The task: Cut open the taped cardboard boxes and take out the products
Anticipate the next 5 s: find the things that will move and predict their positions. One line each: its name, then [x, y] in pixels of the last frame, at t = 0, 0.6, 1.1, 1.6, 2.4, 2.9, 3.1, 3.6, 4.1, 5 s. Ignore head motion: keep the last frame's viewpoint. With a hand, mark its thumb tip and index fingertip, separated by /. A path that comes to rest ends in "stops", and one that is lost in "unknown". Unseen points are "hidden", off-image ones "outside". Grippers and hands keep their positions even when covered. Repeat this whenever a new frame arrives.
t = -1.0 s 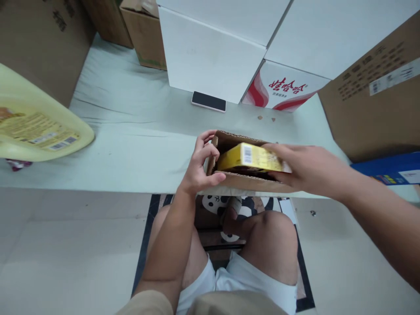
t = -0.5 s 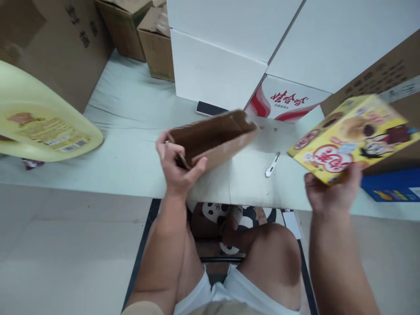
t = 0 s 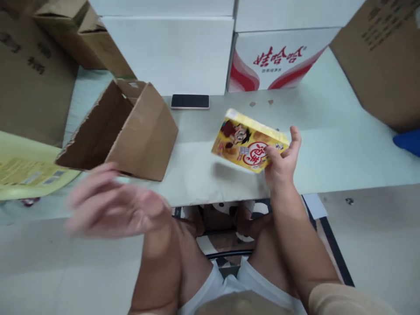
yellow snack box: [249, 143] [232, 146] [224, 125] [213, 111] [233, 132] [258, 93] [293, 27] hidden [284, 154] [329, 85]
left hand: [167, 171]/[147, 154] [224, 151]/[214, 146] [210, 144]/[208, 142] unknown
right hand: [264, 147]/[289, 127] [263, 149]/[262, 136] [236, 155]/[235, 139] [235, 141]/[231, 125] [243, 150]/[252, 135] [267, 137]/[278, 112] [295, 122]/[315, 76] unknown

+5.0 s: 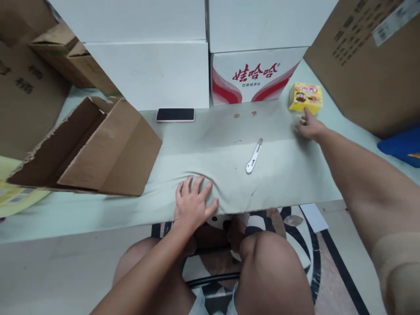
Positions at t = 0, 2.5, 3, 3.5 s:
narrow plain cardboard box: [98, 149] hidden hidden [319, 78]
yellow snack box: [306, 97] [291, 89] [291, 89] hidden
left hand: [213, 198]/[211, 182] [208, 188]/[212, 173] stops

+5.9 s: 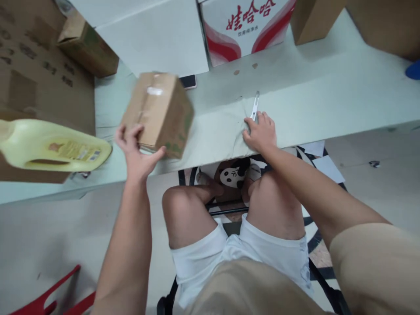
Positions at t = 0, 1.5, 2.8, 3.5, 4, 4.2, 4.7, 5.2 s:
green-printed cardboard box with clear tape: hidden [212, 114] [210, 111] [217, 119] stops
white utility knife: [255, 107] hidden hidden [270, 118] [254, 94] [246, 96] [276, 87] [283, 104]
right hand: [245, 131]/[246, 121] [249, 131]/[248, 124] [250, 130]/[248, 124] [268, 121]/[265, 116] [274, 91]/[262, 92] [267, 92]/[256, 95] [299, 89]/[282, 89] [291, 119]/[284, 109]

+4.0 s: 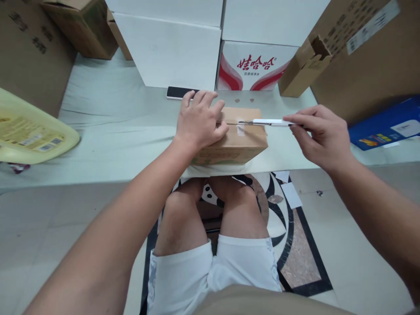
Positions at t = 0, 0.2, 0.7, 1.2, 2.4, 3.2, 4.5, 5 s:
green-printed cardboard box with clear tape: [230, 137] [229, 137] [229, 137] [229, 136] [229, 151] [225, 147] [214, 108] [214, 108]
white utility knife: [269, 123] [263, 123] [286, 122] [273, 135] [275, 140] stops
white Super Meal box: hidden hidden hidden hidden [233, 147] [235, 149] [209, 118] [209, 132]
left hand: [223, 123]/[229, 106] [223, 123]/[227, 109] [221, 124]/[227, 110] [217, 121]/[225, 105] [186, 167]/[196, 167] [218, 157]/[225, 159] [177, 126]/[189, 114] unknown
right hand: [290, 125]/[279, 123] [286, 124]/[274, 124] [308, 128]/[292, 125] [280, 149]/[274, 139] [288, 156]/[247, 173] [246, 152]/[239, 153] [252, 155]/[252, 147] [246, 156]/[245, 154]

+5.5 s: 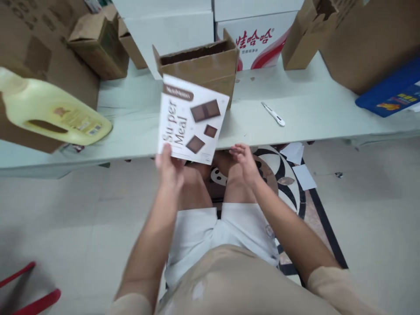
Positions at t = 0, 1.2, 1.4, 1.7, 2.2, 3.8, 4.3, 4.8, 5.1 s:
green-printed cardboard box with clear tape: [200, 72] [200, 72] [200, 72] [200, 72] [200, 72] [209, 84] [267, 74] [325, 63] [325, 63]
white Super Meal box: [192, 120] [228, 59] [232, 73] [235, 129] [305, 97] [291, 42] stops
right hand: [235, 152]/[233, 145] [241, 112]/[234, 92] [247, 119]/[253, 92] [247, 151]/[250, 142] [320, 100]/[330, 96] [252, 76]/[250, 72] unknown

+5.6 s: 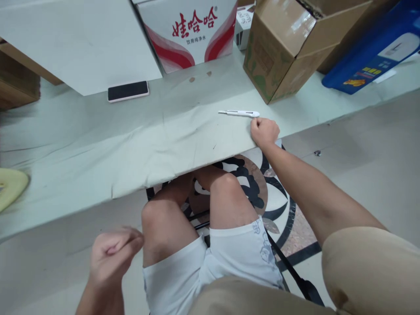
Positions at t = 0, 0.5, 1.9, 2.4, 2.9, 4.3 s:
green-printed cardboard box with clear tape: [289, 45] [289, 45] [278, 40] [255, 13] stops
worn cardboard box with yellowish tape: [16, 81] [16, 81] [16, 81] [16, 81] [16, 81] outside
left hand: [143, 240]/[106, 256] [150, 176]/[139, 189] [155, 160]/[156, 165] [156, 162]/[159, 169] [152, 160]/[156, 167] outside
right hand: [255, 120]/[253, 128] [254, 122]/[252, 129] [280, 75]/[289, 73] unknown

